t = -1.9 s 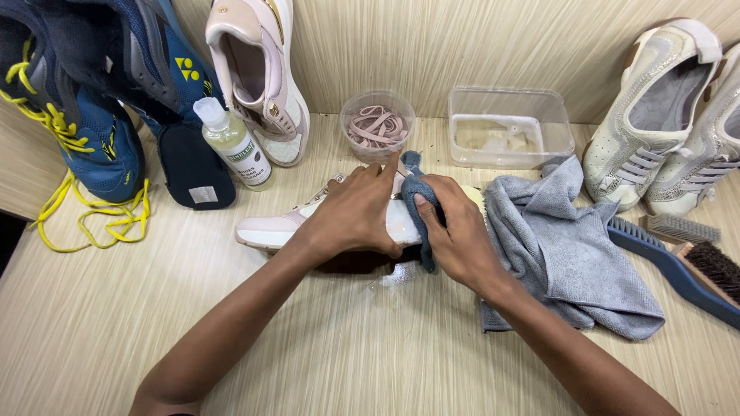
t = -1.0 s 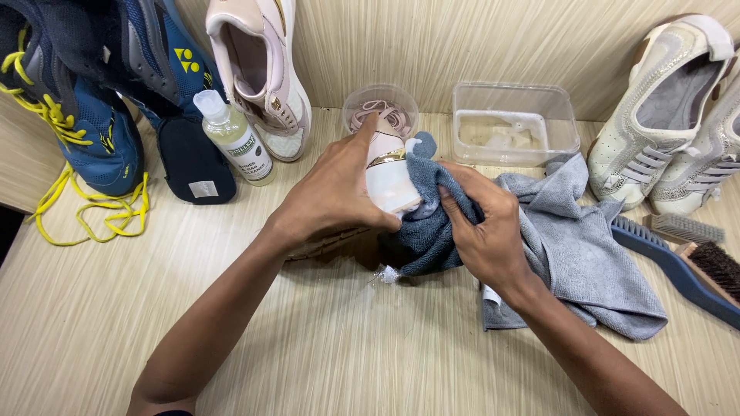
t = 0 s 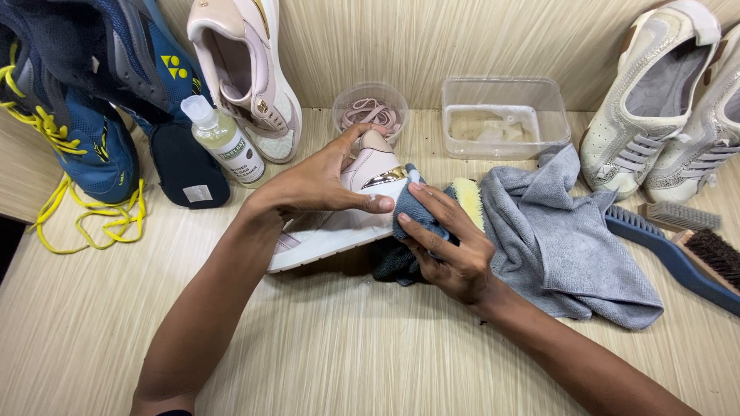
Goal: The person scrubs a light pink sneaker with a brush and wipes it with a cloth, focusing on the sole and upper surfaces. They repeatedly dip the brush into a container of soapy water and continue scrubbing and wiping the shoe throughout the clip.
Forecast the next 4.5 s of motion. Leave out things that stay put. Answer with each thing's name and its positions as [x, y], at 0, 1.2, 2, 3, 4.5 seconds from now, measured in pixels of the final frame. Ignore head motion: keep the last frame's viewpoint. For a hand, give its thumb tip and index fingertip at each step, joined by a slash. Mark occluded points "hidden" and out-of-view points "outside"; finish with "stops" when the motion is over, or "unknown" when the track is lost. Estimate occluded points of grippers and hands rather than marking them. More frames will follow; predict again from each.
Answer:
light pink sneaker with white wedge sole: [341, 214] [329, 209] [328, 205] [336, 208] [324, 204]
dark blue cloth: [414, 229] [434, 227] [426, 230] [409, 262] [403, 257]
left hand: [386, 210]/[381, 131] [373, 132]/[389, 148] [351, 125]/[373, 145] [367, 138]/[391, 123] [372, 139]/[380, 131]
right hand: [399, 232]/[395, 223] [443, 185]/[438, 196] [460, 186]/[448, 175] [429, 205]/[417, 189] [417, 211]/[408, 197]

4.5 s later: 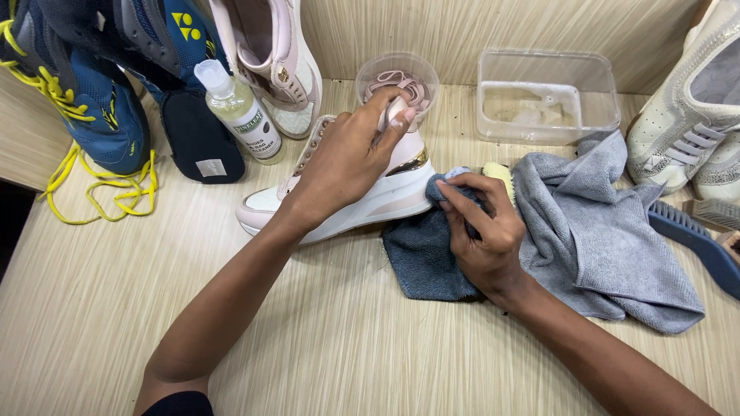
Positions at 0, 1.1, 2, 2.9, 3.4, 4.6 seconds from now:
light pink sneaker with white wedge sole: [347, 185] [347, 188] [368, 173] [344, 188] [338, 192] [404, 197]
dark blue cloth: [430, 245] [441, 235] [430, 241] [435, 235] [436, 240] [454, 234]
left hand: [404, 114]/[411, 106] [409, 125]/[409, 109] [414, 110]/[393, 139] [424, 124]/[391, 152] [424, 128]/[398, 154] [403, 206]/[389, 217]
right hand: [447, 196]/[439, 180] [436, 175]/[435, 167] [454, 178]/[435, 177] [451, 174]/[453, 177] [441, 187]/[442, 188] [440, 191]/[436, 193]

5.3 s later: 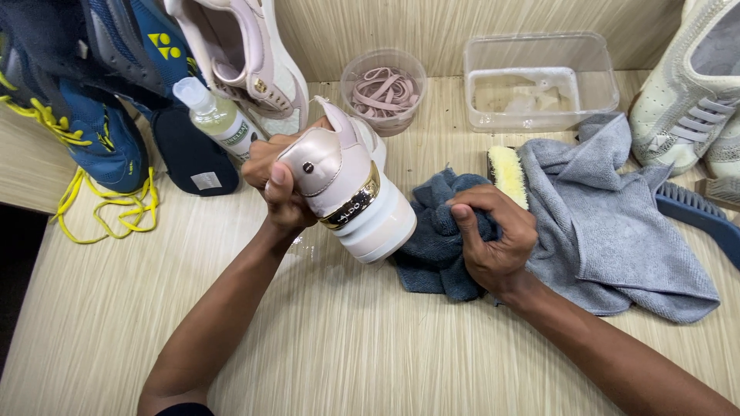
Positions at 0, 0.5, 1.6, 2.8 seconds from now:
light pink sneaker with white wedge sole: [345, 183] [372, 202] [354, 224] [387, 227]
dark blue cloth: [442, 237] [437, 245] [457, 231] [459, 254]
left hand: [283, 172]/[308, 189] [333, 196]/[346, 209] [411, 292]/[391, 286] [363, 291]/[338, 313]
right hand: [462, 199]/[450, 201] [436, 210]/[430, 210] [436, 183]/[447, 201] [449, 204]/[476, 157]

